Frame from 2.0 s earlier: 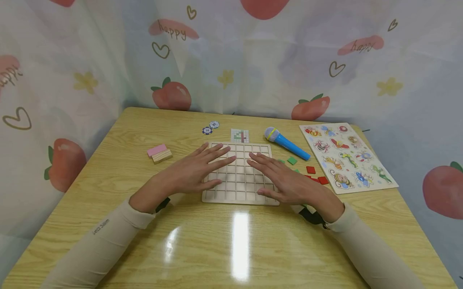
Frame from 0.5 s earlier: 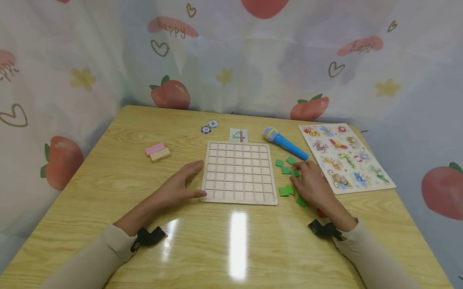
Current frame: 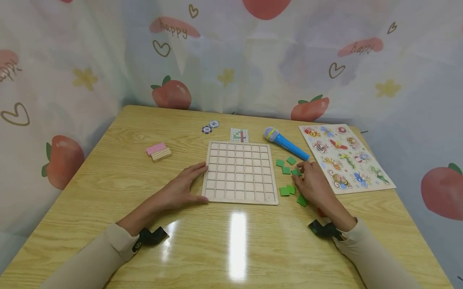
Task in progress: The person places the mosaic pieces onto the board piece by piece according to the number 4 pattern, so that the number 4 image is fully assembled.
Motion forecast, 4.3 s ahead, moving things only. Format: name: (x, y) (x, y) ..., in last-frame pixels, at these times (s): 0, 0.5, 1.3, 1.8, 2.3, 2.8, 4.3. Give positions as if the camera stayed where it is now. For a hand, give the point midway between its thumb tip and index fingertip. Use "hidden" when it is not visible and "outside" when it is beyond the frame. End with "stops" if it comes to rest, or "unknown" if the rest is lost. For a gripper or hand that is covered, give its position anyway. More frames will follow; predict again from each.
green square mosaic tile: (295, 173) (290, 166) (246, 148) stops
green square mosaic tile: (286, 170) (286, 170) (286, 170) (286, 170) (286, 170) (286, 170) (239, 154)
right hand: (298, 171) (290, 166) (247, 148) (269, 147) (289, 167) (289, 171) (262, 161)

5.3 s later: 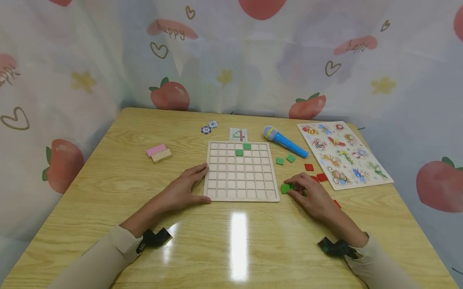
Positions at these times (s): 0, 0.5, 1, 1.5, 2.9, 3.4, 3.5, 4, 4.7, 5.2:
light green square mosaic tile: (285, 189) (286, 189) (284, 188) (282, 189) (231, 159) stops
light green square mosaic tile: (292, 187) (292, 187) (292, 187) (292, 187) (292, 187) (292, 187) (292, 187) (292, 187) (292, 186) (285, 181)
right hand: (289, 189) (289, 188) (288, 188) (288, 190) (233, 159) (233, 157) (238, 155) (300, 175) (296, 187) (287, 183)

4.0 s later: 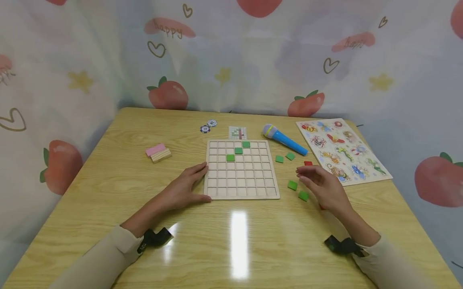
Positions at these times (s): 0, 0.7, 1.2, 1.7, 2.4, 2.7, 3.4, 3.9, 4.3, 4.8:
light green square mosaic tile: (292, 185) (292, 184) (284, 179) (231, 168) (220, 165) stops
green square mosaic tile: (279, 159) (279, 159) (279, 159) (279, 159) (279, 159) (279, 159) (279, 159) (279, 162) (244, 171) (224, 175)
right hand: (300, 173) (296, 185) (286, 180) (235, 169) (222, 168) (236, 158) (279, 159) (279, 162) (245, 174) (224, 178)

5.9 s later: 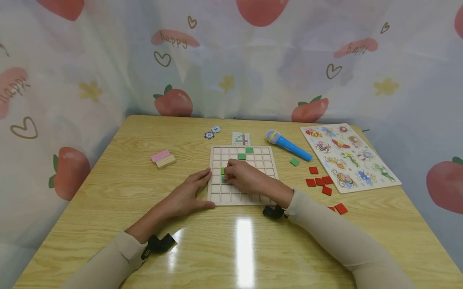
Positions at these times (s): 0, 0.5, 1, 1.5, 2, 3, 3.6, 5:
green square mosaic tile: (294, 162) (294, 162) (294, 162) (294, 162) (294, 161) (287, 164) (240, 180) (235, 178)
right hand: (226, 184) (213, 185) (218, 179) (253, 168) (297, 160) (286, 165) (240, 182) (239, 175)

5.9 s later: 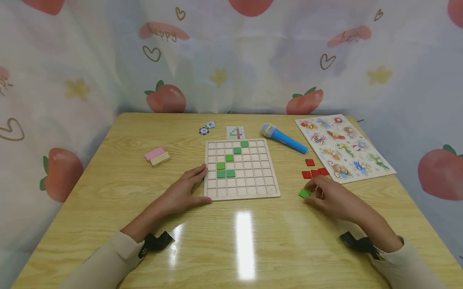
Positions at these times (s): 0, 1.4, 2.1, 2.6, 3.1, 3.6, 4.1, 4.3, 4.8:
light green square mosaic tile: (305, 193) (238, 172) stops
red square mosaic tile: (323, 172) (323, 172) (323, 172) (323, 172) (322, 170) (299, 161) (248, 148) (244, 150) (245, 151)
right hand: (307, 195) (240, 175) (321, 159) (329, 169) (325, 173) (302, 165) (250, 153) (245, 153) (263, 151)

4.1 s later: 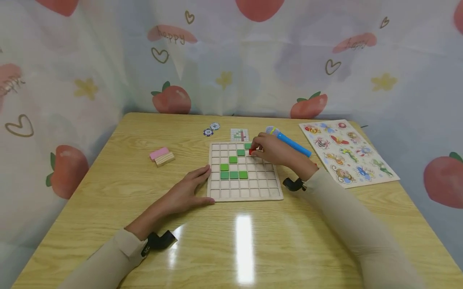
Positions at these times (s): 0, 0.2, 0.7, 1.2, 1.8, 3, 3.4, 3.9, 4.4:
red square mosaic tile: (330, 206) (330, 206) (330, 206) (330, 206) (330, 206) (250, 159) stops
right hand: (254, 155) (250, 155) (268, 153) (334, 193) (334, 209) (254, 162) (253, 164) (266, 160) (352, 198)

